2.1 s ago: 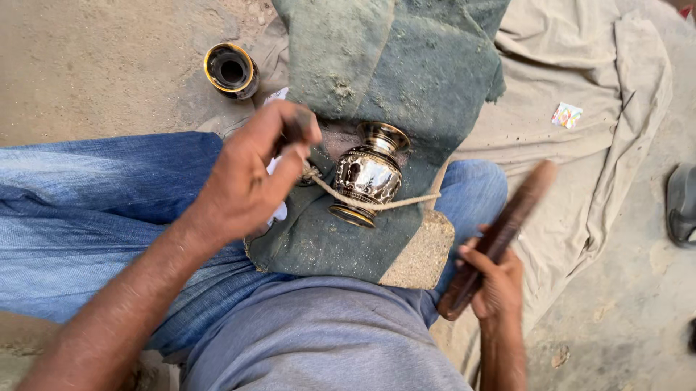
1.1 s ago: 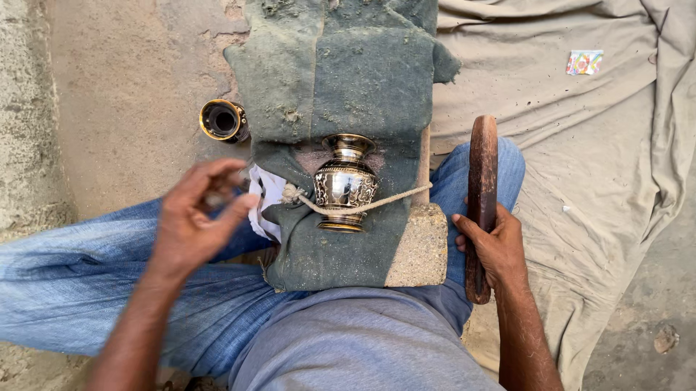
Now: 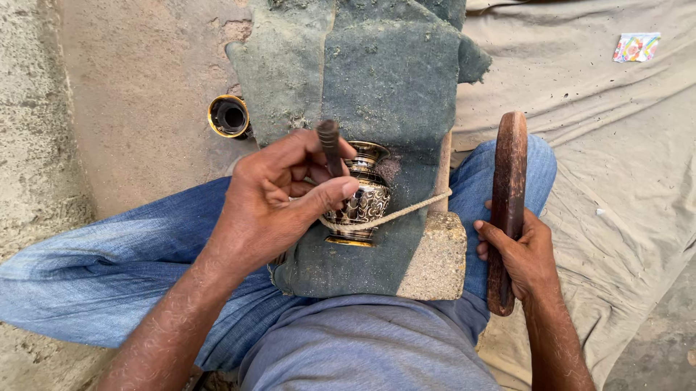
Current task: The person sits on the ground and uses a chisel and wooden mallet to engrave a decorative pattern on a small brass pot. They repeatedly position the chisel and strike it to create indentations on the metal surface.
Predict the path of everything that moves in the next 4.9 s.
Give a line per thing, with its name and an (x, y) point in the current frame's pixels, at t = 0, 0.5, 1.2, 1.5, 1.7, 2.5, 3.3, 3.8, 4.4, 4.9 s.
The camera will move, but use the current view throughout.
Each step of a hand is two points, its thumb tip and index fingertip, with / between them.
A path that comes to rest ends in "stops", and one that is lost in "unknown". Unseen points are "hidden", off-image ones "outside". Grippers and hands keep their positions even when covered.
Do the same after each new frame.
dark metal chisel: (333, 154) (367, 152) (394, 182) (399, 181) (400, 182) (403, 188) (407, 197) (406, 205) (397, 216) (390, 173)
wooden mallet stick: (507, 212) (511, 213) (647, 143) (634, 143) (553, 180) (551, 215) (593, 247) (596, 237) (646, 255) (673, 278)
left hand: (350, 186)/(349, 154) (367, 190)/(370, 142) (385, 209)/(394, 160) (388, 211)/(400, 159) (387, 211)/(400, 158) (384, 216)/(410, 172) (388, 232)/(423, 181) (385, 236)/(425, 190) (381, 245)/(422, 199) (376, 211)/(384, 169)
right hand: (476, 221)/(484, 204) (482, 229)/(488, 204) (551, 242)/(583, 212) (556, 235)/(589, 212) (569, 254)/(592, 225) (549, 273)/(580, 259) (542, 284)/(575, 276) (532, 285)/(563, 277) (534, 288)/(561, 275) (600, 271)/(646, 236)

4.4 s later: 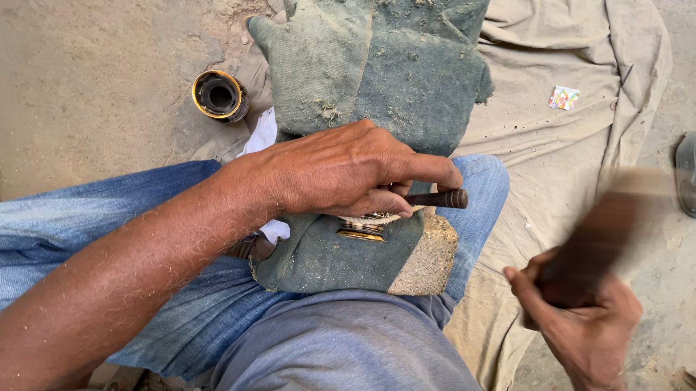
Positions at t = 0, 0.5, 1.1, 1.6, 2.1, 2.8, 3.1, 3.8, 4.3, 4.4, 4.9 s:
dark metal chisel: (433, 199) (420, 162) (426, 172) (421, 148) (433, 167) (435, 167) (433, 170) (432, 177) stops
wooden mallet stick: (593, 248) (622, 260) (603, 223) (607, 218) (531, 179) (583, 192) (557, 208) (533, 208) (615, 224) (525, 223) (595, 232)
left hand: (412, 225)/(460, 184) (400, 196)/(416, 157) (407, 201)/(428, 162) (406, 186)/(408, 151) (412, 191)/(442, 153) (408, 197)/(443, 155) (405, 199)/(447, 157) (404, 205)/(452, 163) (405, 204)/(449, 168) (404, 204)/(456, 166) (407, 208)/(454, 174)
right hand: (508, 275)/(528, 264) (570, 256)/(605, 229) (537, 228)/(555, 198) (530, 239)/(552, 223) (538, 231)/(552, 215) (527, 243)/(547, 225) (522, 245)/(544, 226) (524, 245)/(542, 227) (522, 250)/(545, 241) (524, 250)/(544, 244) (527, 251)/(557, 238)

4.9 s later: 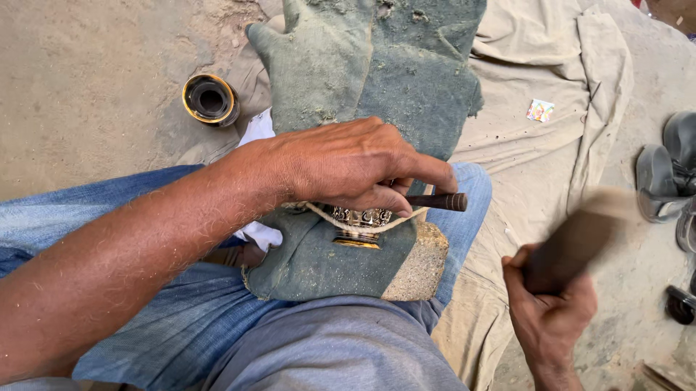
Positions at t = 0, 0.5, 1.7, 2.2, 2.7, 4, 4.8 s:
dark metal chisel: (433, 201) (432, 174) (362, 140) (429, 166) (438, 182) (437, 194) (436, 199)
wooden mallet stick: (574, 245) (523, 200) (581, 211) (543, 216) (555, 229) (511, 261) (573, 290)
left hand: (408, 225)/(453, 194) (413, 199)/(439, 161) (375, 174)/(370, 137) (403, 196)/(432, 155) (404, 203)/(447, 169) (402, 213)/(454, 186) (400, 212)/(449, 196)
right hand: (513, 262)/(540, 250) (504, 250)/(521, 232) (518, 231)/(545, 198) (482, 267)/(503, 236) (493, 275)/(514, 261) (482, 298)/(500, 290) (484, 290)/(502, 290)

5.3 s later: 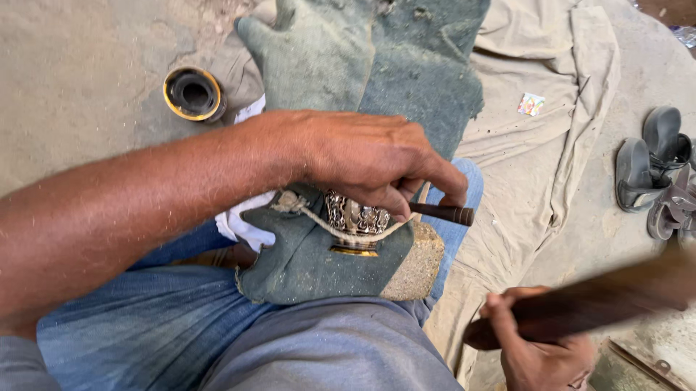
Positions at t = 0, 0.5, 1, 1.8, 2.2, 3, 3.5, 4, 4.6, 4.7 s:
dark metal chisel: (438, 212) (437, 217) (459, 182) (440, 190) (438, 191) hidden hidden (364, 208) (360, 183) (360, 184)
wooden mallet stick: (587, 302) (490, 268) (564, 289) (501, 216) (584, 251) (456, 249) (445, 248) (462, 239) (547, 168) (515, 154)
engraved brass pot: (357, 214) (357, 214) (357, 214) (357, 214) (357, 214) (366, 212) (366, 214) (402, 233) stops
left hand: (402, 224)/(455, 207) (392, 222)/(444, 214) (432, 210)/(470, 178) (407, 217)/(439, 185) (406, 215)/(426, 188) (353, 256)/(376, 179) (340, 265)/(370, 185) (363, 228)/(372, 201) (377, 204)/(365, 172) (380, 204)/(361, 176)
right hand: (491, 295)/(508, 292) (464, 299)/(482, 297) (487, 288)/(504, 276) (494, 253)/(507, 237) (512, 245)/(540, 223) (429, 262)/(437, 239) (419, 263)/(430, 253) (434, 259)/(444, 241) (522, 216)/(537, 191) (538, 211)/(550, 178)

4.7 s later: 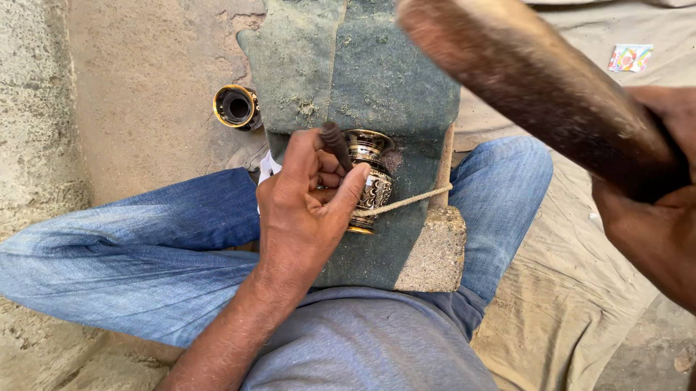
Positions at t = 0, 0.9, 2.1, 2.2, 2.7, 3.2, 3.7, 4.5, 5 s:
dark metal chisel: (339, 149) (361, 152) (374, 151) (375, 152) (379, 151) (383, 156) (384, 156) (373, 154) (378, 156)
wooden mallet stick: (544, 92) (459, 97) (540, 90) (470, 103) (603, 97) (517, 151) (527, 123) (547, 91) (466, 123)
left hand: (365, 169)/(340, 140) (374, 179)/(354, 129) (379, 187)/(367, 128) (380, 187)/(369, 125) (382, 189)/(375, 123) (380, 188)/(381, 126) (382, 191)/(383, 129) (377, 193)/(366, 135) (378, 194)/(377, 136)
right hand: (593, 164)/(598, 114) (576, 133)/(560, 87) (556, 144)/(559, 116) (557, 150)/(547, 119) (594, 190)/(586, 152) (568, 172)/(582, 141) (577, 182)/(581, 146) (584, 156)/(589, 115) (541, 174)/(536, 136)

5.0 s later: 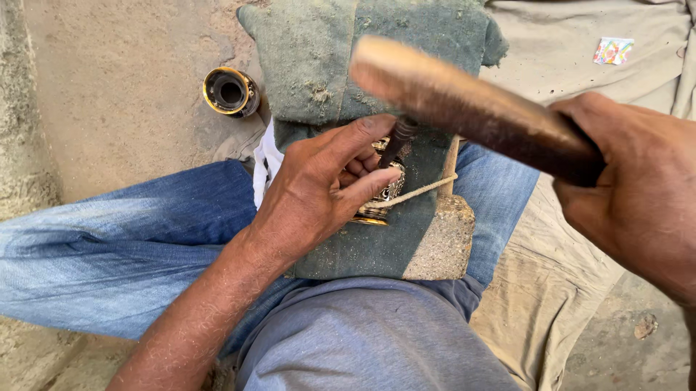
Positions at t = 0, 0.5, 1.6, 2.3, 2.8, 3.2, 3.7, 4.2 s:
dark metal chisel: (396, 143) (401, 144) (410, 149) (414, 151) (361, 104) (366, 105) (361, 105) (366, 102)
wooden mallet stick: (478, 111) (566, 96) (609, 111) (671, 111) (542, 88) (617, 16) outside outside
left hand: (394, 181)/(396, 123) (395, 182)/(402, 121) (398, 184)/(415, 124) (398, 184)/(424, 125) (376, 145)/(364, 93) (386, 141)/(360, 114) (382, 139)/(367, 96) (382, 136)/(367, 91)
right hand: (551, 161)/(548, 124) (584, 171)/(591, 138) (585, 182)/(604, 160) (574, 191)/(592, 186) (567, 167)/(591, 136) (631, 83)/(649, 31) (635, 43)/(620, 6) (619, 44)/(585, 5)

